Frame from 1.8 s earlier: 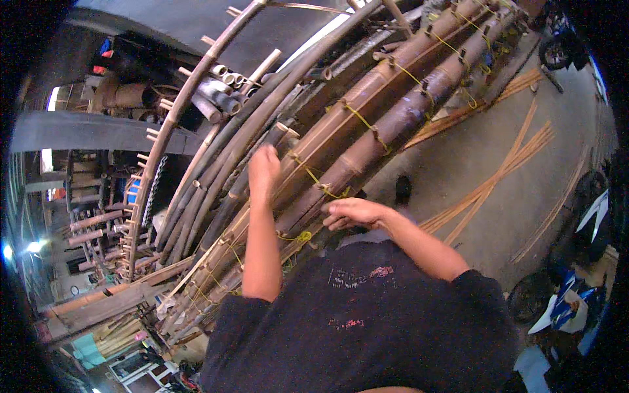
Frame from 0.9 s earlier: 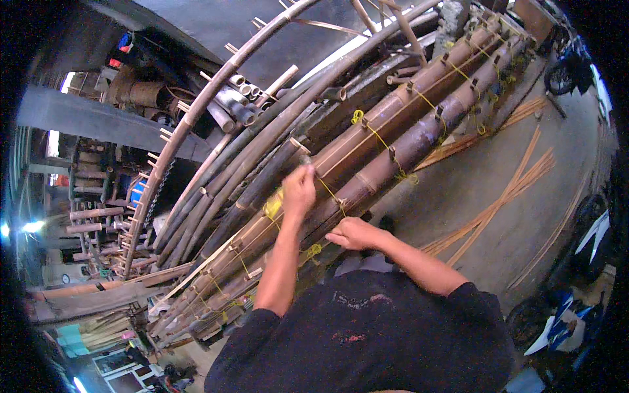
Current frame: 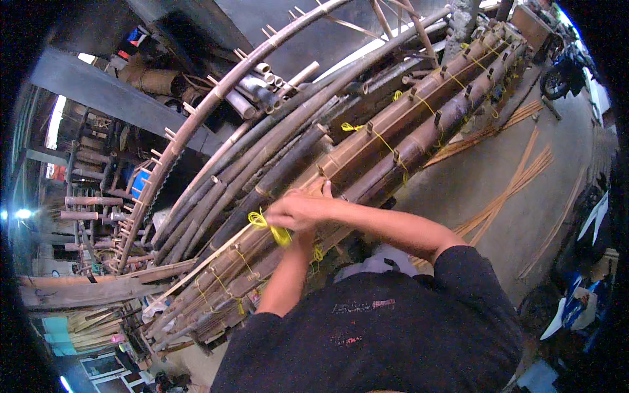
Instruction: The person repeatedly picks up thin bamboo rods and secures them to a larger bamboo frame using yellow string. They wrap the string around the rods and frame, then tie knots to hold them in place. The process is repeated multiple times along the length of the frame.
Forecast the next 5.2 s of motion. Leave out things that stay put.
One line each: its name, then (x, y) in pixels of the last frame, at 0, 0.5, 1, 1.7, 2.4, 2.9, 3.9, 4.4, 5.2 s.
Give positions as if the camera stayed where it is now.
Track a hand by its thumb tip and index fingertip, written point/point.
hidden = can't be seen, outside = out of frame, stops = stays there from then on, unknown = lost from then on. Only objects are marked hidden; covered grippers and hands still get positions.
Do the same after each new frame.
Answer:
yellow string bundle: (258, 219) (289, 195) (316, 154) (311, 172) (311, 172) hidden hidden hidden hidden
yellow string bundle: (281, 236) (338, 229) (349, 224) (364, 217) (364, 217) hidden hidden hidden hidden
yellow string bundle: (316, 254) (316, 254) (316, 254) (245, 232) (281, 167) hidden hidden hidden hidden
yellow string bundle: hidden hidden hidden hidden (295, 286) (298, 267) hidden hidden hidden
yellow string bundle: hidden hidden hidden (276, 285) (276, 285) (259, 255) (236, 207) (219, 242) hidden
yellow string bundle: hidden hidden hidden hidden hidden (262, 254) (289, 262) hidden hidden
yellow string bundle: hidden hidden hidden hidden hidden hidden hidden (232, 313) (183, 283)
left hand: (321, 180)/(315, 176) (322, 183)/(321, 182) (292, 157)/(287, 155) (284, 218)/(284, 216) (266, 183)/(267, 183) (251, 255)/(247, 245) (231, 205)/(234, 208) (226, 276)/(224, 270) (205, 265)/(213, 265)
right hand: (274, 211)/(281, 209) (337, 237)/(348, 236) (329, 254)/(325, 241) (259, 211)/(270, 207) (296, 273)/(309, 269) (251, 267)/(248, 271) (297, 269)/(294, 268) (258, 288)/(250, 289) (232, 311)/(243, 312)

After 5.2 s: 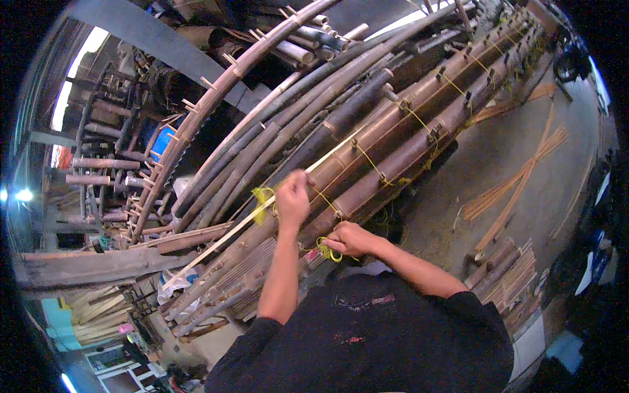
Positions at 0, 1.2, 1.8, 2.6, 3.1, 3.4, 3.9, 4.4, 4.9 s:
long thin bamboo strip: hidden hidden hidden (506, 178) (504, 163) (519, 151) (546, 119) (491, 54) (476, 43)
yellow string bundle: (328, 251) (359, 223) hidden hidden hidden hidden hidden hidden hidden
yellow string bundle: hidden (232, 193) (291, 280) hidden hidden hidden hidden hidden hidden
yellow string bundle: hidden (258, 258) (272, 191) hidden hidden hidden hidden hidden hidden
left hand: (302, 171)/(308, 176) (287, 224)/(288, 223) (271, 184)/(265, 185) (455, 220)/(448, 220) (441, 198)/(431, 198) (500, 161)/(491, 160) (498, 144)/(489, 148) (372, 146)/(358, 148) (405, 80)/(389, 84)
right hand: (328, 245)/(342, 246) (253, 220)/(265, 224) (304, 272)/(308, 267) (471, 201)/(471, 205) (477, 177)/(473, 178) (465, 173)/(459, 175) (539, 126)/(527, 124) (492, 45)/(485, 49) (510, 82)/(502, 88)

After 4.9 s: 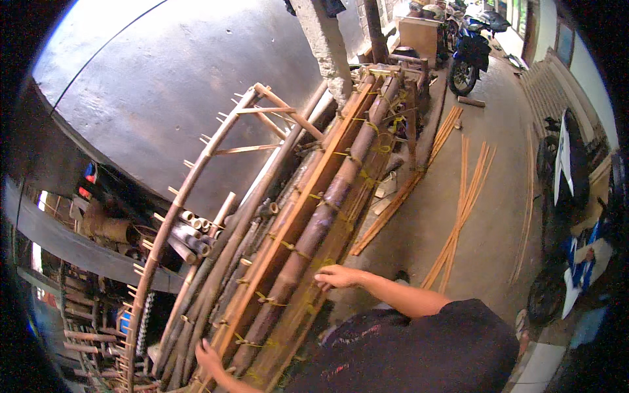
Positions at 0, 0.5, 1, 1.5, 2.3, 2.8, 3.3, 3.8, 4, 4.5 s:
long thin bamboo strip: (298, 208) (310, 169) (327, 156) (331, 157) (333, 154) (336, 151) (339, 149) (342, 146) (323, 160) (323, 160)
yellow string bundle: hidden hidden hidden hidden hidden (340, 113) (341, 111) (344, 112) (346, 107) (324, 91)
yellow string bundle: hidden hidden hidden hidden hidden (335, 95) (405, 105) (410, 95) (411, 101) (413, 113)
left hand: (205, 340)/(201, 341) (336, 133)/(327, 128) (360, 105)/(357, 106) (365, 105)/(362, 108) (363, 108)/(360, 109) (361, 106)/(359, 113) (355, 107)/(354, 114) (361, 101)/(361, 106) (361, 96)/(362, 101) (329, 95)/(328, 97)
right hand: (315, 279)/(316, 280) (396, 198)/(393, 205) (405, 145)/(404, 152) (385, 120)/(384, 127) (382, 97)/(381, 100) (333, 89)/(332, 97) (384, 92)/(384, 106) (397, 93)/(404, 101) (393, 123)/(396, 129) (400, 109)/(405, 117)

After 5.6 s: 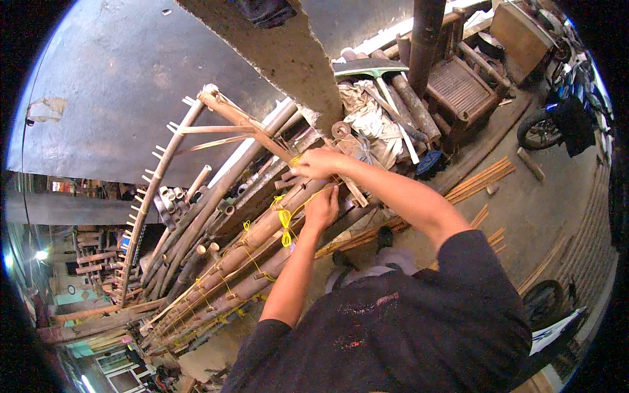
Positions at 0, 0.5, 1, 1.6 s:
yellow string bundle: (285, 228) (307, 124) hidden hidden
yellow string bundle: (296, 161) (346, 231) (366, 239) hidden
yellow string bundle: (247, 226) (247, 226) (247, 226) (249, 272)
left hand: (337, 188)/(336, 189) (304, 141)/(306, 143) (248, 247)/(246, 243) (255, 253)/(261, 252)
right hand: (299, 166)/(307, 169) (353, 239)/(355, 239) (285, 280)/(279, 285) (216, 264)/(229, 268)

